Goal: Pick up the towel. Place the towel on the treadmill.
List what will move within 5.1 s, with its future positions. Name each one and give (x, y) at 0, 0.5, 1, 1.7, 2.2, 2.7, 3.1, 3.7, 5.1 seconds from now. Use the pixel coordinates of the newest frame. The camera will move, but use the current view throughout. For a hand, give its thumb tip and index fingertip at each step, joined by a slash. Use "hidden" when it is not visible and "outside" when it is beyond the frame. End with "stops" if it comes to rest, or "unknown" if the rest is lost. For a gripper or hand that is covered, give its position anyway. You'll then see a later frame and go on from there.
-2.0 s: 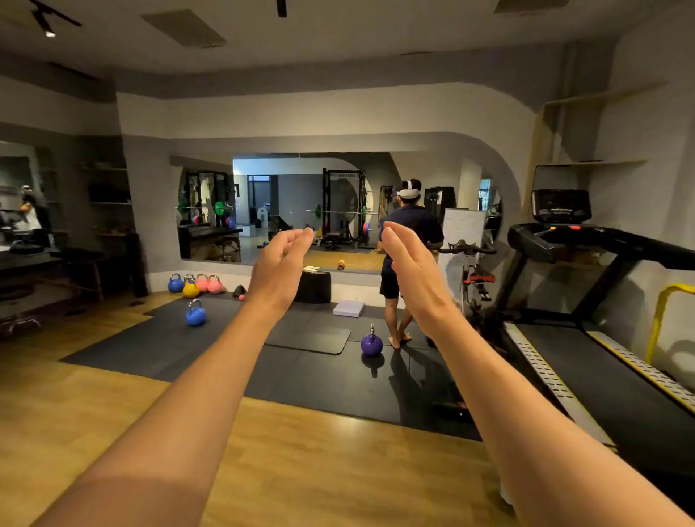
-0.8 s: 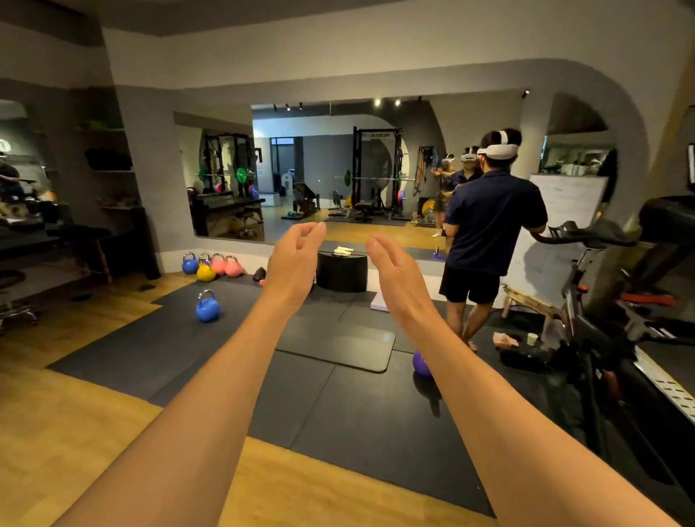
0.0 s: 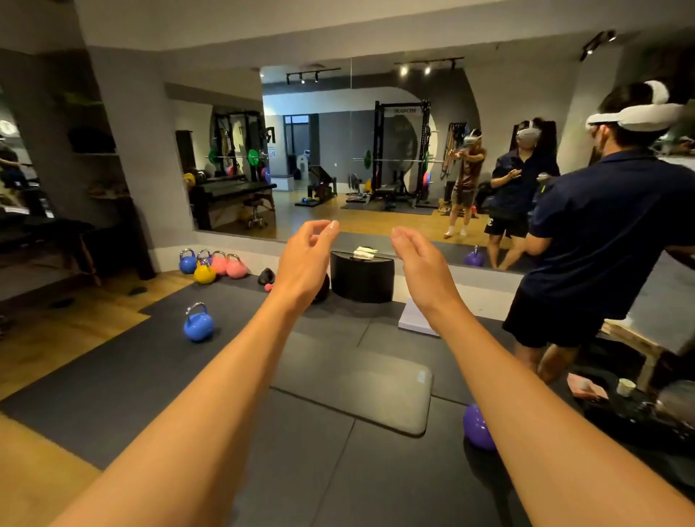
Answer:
small white towel: (364, 255) (364, 255) (364, 255) (364, 255) (364, 255) (364, 255) (364, 255) (363, 255) (400, 191)
left hand: (334, 219)/(333, 219) (339, 187)/(339, 189) (342, 174)/(342, 177) (344, 176)/(345, 178) (346, 187)/(347, 191) (353, 205)/(353, 209) (358, 232)/(358, 234) (361, 251)/(356, 254) (404, 183)/(405, 185)
right hand: (395, 228)/(389, 225) (370, 191)/(370, 190) (366, 180)/(365, 183) (358, 177)/(357, 180) (359, 187)/(358, 190) (366, 206)/(365, 209) (365, 236)/(367, 238) (367, 254)/(370, 257) (403, 186)/(405, 186)

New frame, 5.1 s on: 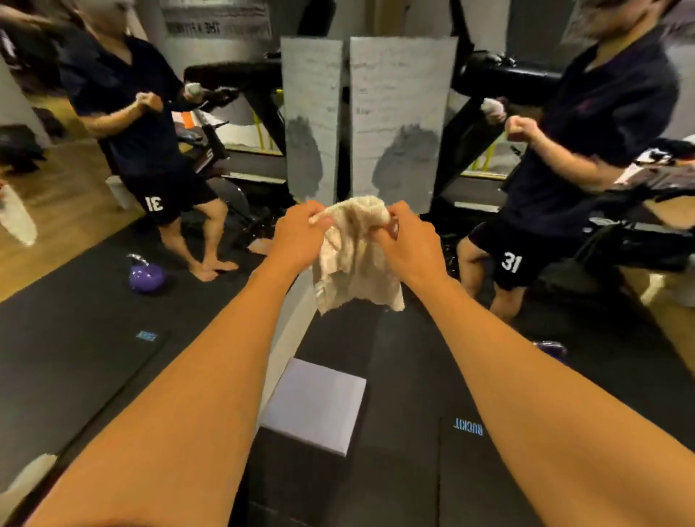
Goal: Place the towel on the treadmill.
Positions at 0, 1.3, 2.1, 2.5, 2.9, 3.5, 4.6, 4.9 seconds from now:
small white towel: (357, 254) outside outside outside outside outside outside outside
left hand: (330, 218)/(331, 222) outside outside outside outside outside outside outside
right hand: (374, 227)/(384, 221) outside outside outside outside outside outside outside

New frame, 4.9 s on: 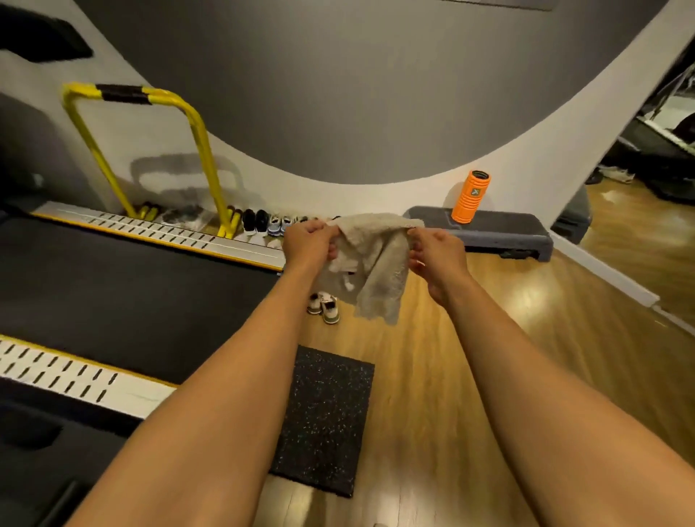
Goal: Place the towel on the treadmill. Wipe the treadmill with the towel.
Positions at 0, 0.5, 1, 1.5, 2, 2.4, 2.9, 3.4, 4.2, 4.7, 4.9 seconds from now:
small white towel: (365, 262) (284, 201) (194, 147) (95, 111) outside outside outside outside outside outside outside
left hand: (338, 233)/(337, 233) (253, 185)/(250, 184) (177, 135)/(153, 128) (60, 94)/(60, 97) outside outside outside outside outside outside outside
right hand: (409, 233)/(408, 236) (307, 164)/(308, 170) (202, 114)/(208, 120) (94, 80)/(101, 87) outside outside outside outside outside outside outside

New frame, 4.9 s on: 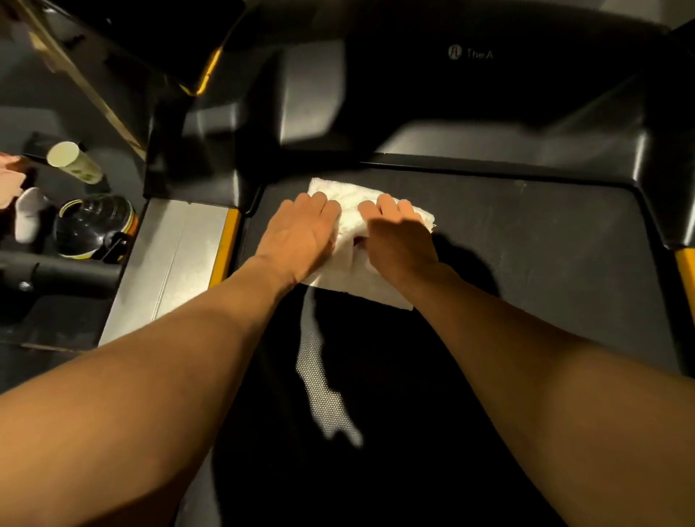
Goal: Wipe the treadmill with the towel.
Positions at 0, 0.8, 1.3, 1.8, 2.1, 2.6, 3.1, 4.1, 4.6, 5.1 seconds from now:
small white towel: (356, 241) (326, 223) (331, 221) (331, 217) (358, 226) (389, 217) (407, 207) (438, 214) (465, 219) (486, 226)
left hand: (327, 224)/(328, 210) (293, 215)/(290, 185) (299, 222)/(297, 185) (303, 216)/(294, 186) (344, 236)/(327, 212) (367, 214)/(355, 197) (392, 211)/(382, 174) (437, 213)/(418, 178) (470, 220)/(456, 186) (485, 231)/(472, 209)
right hand: (369, 237)/(362, 205) (330, 211)/(317, 185) (344, 201)/(325, 193) (352, 207)/(319, 178) (354, 219)/(351, 198) (390, 202)/(391, 190) (436, 197)/(406, 172) (447, 227)/(439, 196) (481, 222)/(475, 206) (503, 228)/(494, 207)

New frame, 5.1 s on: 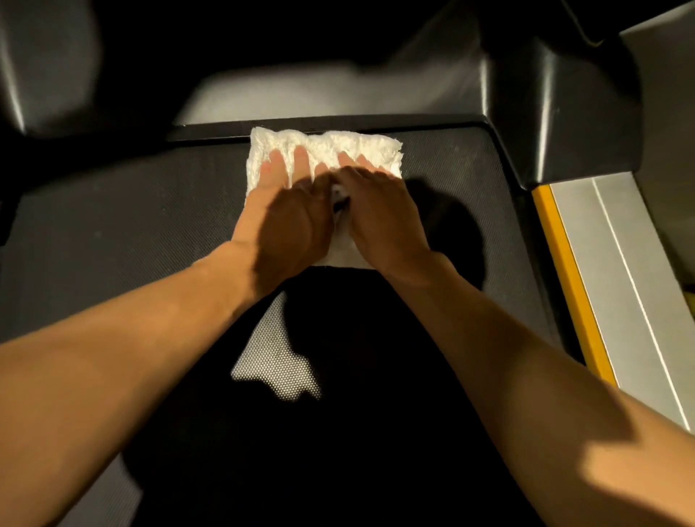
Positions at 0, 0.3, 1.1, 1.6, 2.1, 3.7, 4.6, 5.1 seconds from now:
small white towel: (328, 198) (339, 183) (371, 222) (391, 236) (368, 179) (439, 186) (393, 238) (339, 253)
left hand: (325, 205)/(313, 180) (339, 182)/(333, 157) (365, 219)/(377, 204) (392, 240)/(404, 205) (366, 164)/(355, 160) (428, 199)/(433, 167) (375, 245)/(388, 201) (313, 254)/(317, 228)
right hand: (344, 198)/(332, 174) (354, 176)/(342, 167) (371, 209)/(366, 161) (404, 223)/(409, 178) (366, 147)/(360, 149) (465, 171)/(443, 150) (409, 250)/(412, 218) (369, 253)/(357, 227)

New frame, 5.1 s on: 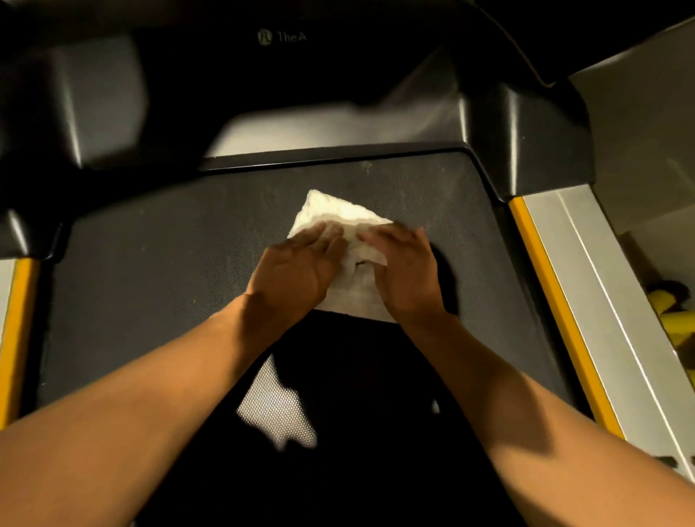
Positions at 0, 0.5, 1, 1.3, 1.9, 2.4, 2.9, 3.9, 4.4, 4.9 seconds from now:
small white towel: (350, 259) (329, 255) (299, 264) (292, 289) (278, 300) (235, 302) (203, 311) (117, 340) (99, 352) (129, 353)
left hand: (329, 259)/(330, 238) (316, 241)/(323, 229) (268, 288)/(289, 248) (262, 330)/(273, 267) (255, 306)/(261, 288) (214, 310)/(214, 303) (176, 325)/(182, 317) (101, 375)/(95, 320) (69, 376)/(75, 340) (111, 370)/(112, 348)
right hand: (375, 257)/(364, 236) (336, 269)/(342, 239) (319, 286)/(315, 248) (305, 307)/(302, 269) (301, 295)/(281, 271) (262, 295)/(240, 274) (229, 300)/(210, 280) (151, 313)/(112, 288) (127, 331)/(86, 300) (156, 332)/(132, 314)

